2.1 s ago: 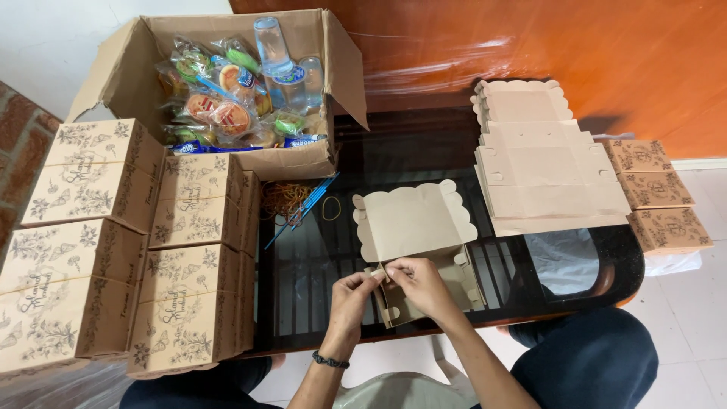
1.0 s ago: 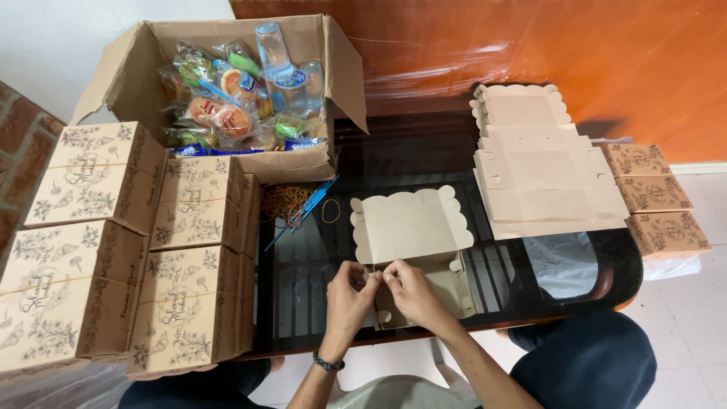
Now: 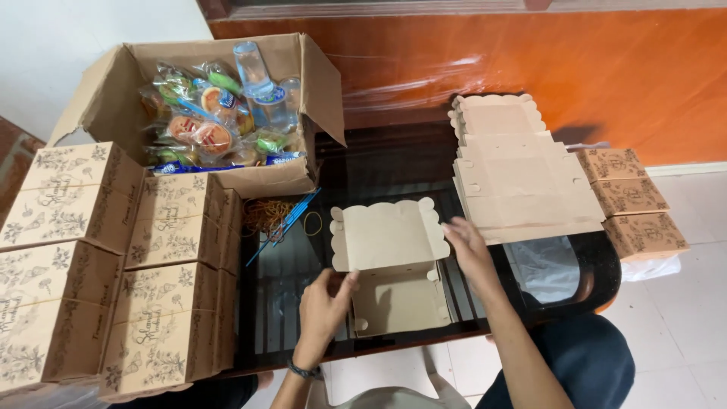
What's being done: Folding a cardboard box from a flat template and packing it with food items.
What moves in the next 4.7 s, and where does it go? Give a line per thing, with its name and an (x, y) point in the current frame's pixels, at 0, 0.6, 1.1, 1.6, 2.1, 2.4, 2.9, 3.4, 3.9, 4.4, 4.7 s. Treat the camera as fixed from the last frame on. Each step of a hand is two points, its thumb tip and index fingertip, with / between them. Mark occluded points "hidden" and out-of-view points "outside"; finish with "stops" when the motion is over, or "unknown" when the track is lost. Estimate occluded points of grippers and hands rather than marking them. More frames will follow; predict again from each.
kraft snack box with scalloped lid: (393, 269) (393, 282) (384, 301) (385, 295) (384, 296) (387, 296) (384, 295) (384, 295) (392, 301) (386, 297) (383, 293)
left hand: (356, 273)/(353, 289) (340, 263)/(333, 234) (331, 268)/(338, 260) (328, 268)/(332, 258) (341, 270)/(331, 249) (336, 283)/(327, 248) (306, 274)/(327, 253) (333, 272)/(335, 262) (342, 283)/(359, 280) (325, 278)/(339, 270) (322, 276)/(338, 270)
right hand: (446, 227)/(451, 219) (433, 247)/(436, 224) (429, 257)/(424, 233) (433, 251)/(422, 261) (435, 250)/(423, 262) (439, 251)/(427, 260) (436, 250)/(423, 257) (430, 247)/(434, 222) (375, 277)/(379, 282) (409, 260)/(410, 262) (431, 250)/(427, 252)

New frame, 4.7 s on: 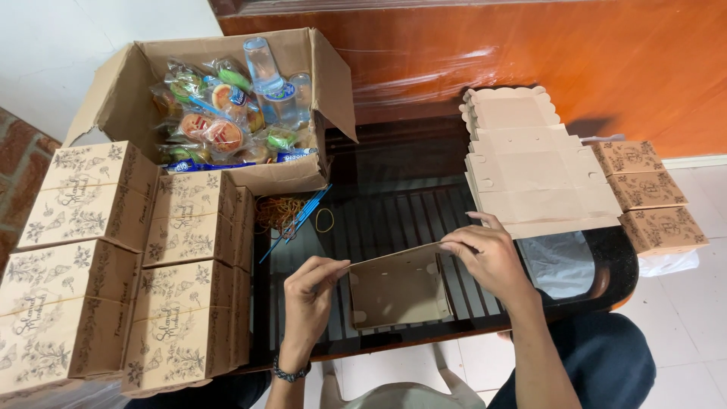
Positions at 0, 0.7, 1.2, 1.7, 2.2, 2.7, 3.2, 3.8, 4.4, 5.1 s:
kraft snack box with scalloped lid: (396, 286) (426, 269) (424, 258) (424, 255) (423, 256) (423, 256) (423, 253) (423, 252) (424, 252) (417, 257)
left hand: (335, 270)/(351, 264) (358, 276)/(364, 271) (348, 274)/(359, 269) (359, 274)/(366, 273) (361, 273)/(367, 270) (361, 272)/(366, 271) (363, 273)/(367, 268) (364, 274)/(370, 267) (364, 282)/(375, 262) (365, 278)/(356, 262)
right hand: (444, 244)/(440, 246) (373, 270)/(365, 269) (376, 272)/(375, 261) (379, 271)/(380, 266) (380, 272)/(378, 269) (380, 272)/(378, 269) (380, 272)/(378, 266) (380, 275)/(374, 269) (379, 271)/(375, 261) (373, 275)/(369, 267)

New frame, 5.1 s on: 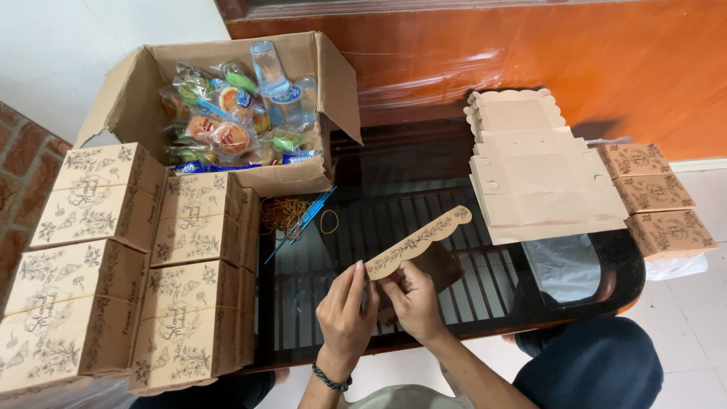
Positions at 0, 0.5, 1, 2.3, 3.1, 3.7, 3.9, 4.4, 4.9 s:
kraft snack box with scalloped lid: (423, 259) (362, 289) (370, 291) (380, 281) (351, 265) (342, 259) stops
left hand: (371, 280)/(361, 264) (305, 267)/(298, 259) (301, 264)/(288, 246) (392, 292)/(388, 302) (387, 286)/(391, 279) (384, 280)/(385, 279) (383, 281)/(382, 280) (390, 283)/(392, 276) (380, 280)/(388, 276)
right hand: (379, 277)/(374, 269) (412, 290)/(407, 292) (415, 264)/(419, 259) (414, 280)/(409, 274) (402, 283)/(397, 281) (400, 283)/(399, 274) (405, 286)/(401, 278) (403, 282)/(399, 277) (400, 277)/(398, 274)

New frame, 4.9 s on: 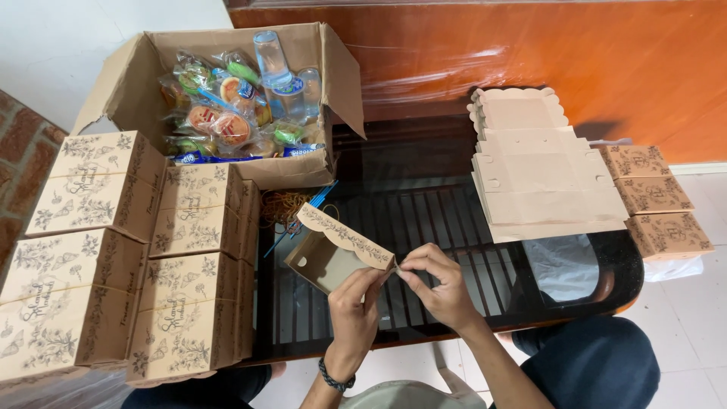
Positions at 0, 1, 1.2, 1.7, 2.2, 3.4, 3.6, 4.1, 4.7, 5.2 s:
kraft snack box with scalloped lid: (340, 252) (337, 261) (336, 256) (337, 251) (345, 250) (398, 257) (396, 257) (397, 253) stops
left hand: (381, 275)/(389, 271) (386, 280)/(392, 274) (380, 278)/(384, 271) (384, 275)/(389, 264) (385, 278)/(395, 266) (350, 271)/(353, 257) (362, 278)/(354, 248) (373, 284)/(356, 249) (375, 284)/(360, 250) (311, 214)/(302, 194)
right hand: (401, 273)/(399, 270) (398, 273)/(394, 267) (399, 274)/(393, 265) (392, 277)/(395, 269) (389, 280)/(392, 258) (437, 237)/(434, 229) (426, 246)/(450, 220) (424, 252)/(462, 212) (420, 256)/(420, 237) (470, 255)/(478, 232)

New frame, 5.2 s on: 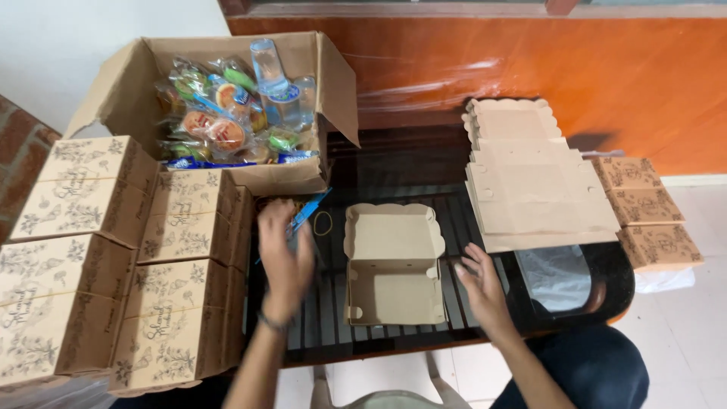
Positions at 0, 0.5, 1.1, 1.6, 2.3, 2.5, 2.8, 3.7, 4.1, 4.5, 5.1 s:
round green cake in clear wrapper: (283, 141) (283, 141) (289, 135) (287, 127) (391, 297) (381, 296) (383, 299) (378, 287) (377, 289) (378, 285) (383, 279)
left hand: (302, 224)/(293, 204) (296, 156)/(293, 144) (301, 156)/(289, 155) (296, 162)/(282, 131) (378, 342)/(379, 290) (369, 328)/(366, 315) (371, 326)/(359, 290) (374, 328)/(351, 280) (373, 327)/(352, 280) (371, 325)/(353, 279) (359, 329)/(349, 267)
right hand: (461, 268)/(470, 245) (450, 256)/(450, 244) (447, 260)/(446, 247) (449, 257)/(453, 243) (394, 304)/(393, 272) (383, 309)/(381, 281) (381, 314)/(383, 297) (384, 302)/(375, 285) (374, 304)/(367, 294) (376, 298)/(366, 283) (434, 269)/(444, 248)

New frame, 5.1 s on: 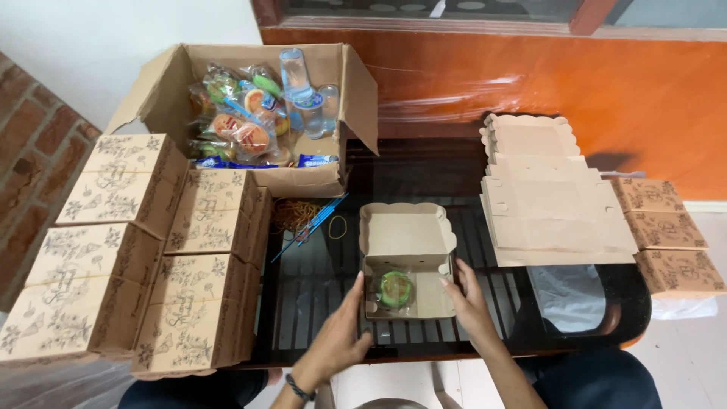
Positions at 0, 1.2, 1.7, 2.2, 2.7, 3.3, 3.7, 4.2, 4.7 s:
blue wafer packet: (317, 160) (317, 160) (317, 160) (319, 163) (323, 163) (306, 133) (389, 257) (385, 280) (384, 272)
left hand: (367, 334)/(360, 272) (295, 164)/(294, 164) (297, 161)/(308, 153) (301, 158)/(313, 157) (313, 171)/(317, 156) (309, 148)/(285, 121) (386, 277)/(382, 254) (363, 292)/(373, 286) (377, 286)/(382, 292)
right hand: (445, 279)/(456, 258) (446, 276)/(446, 265) stops

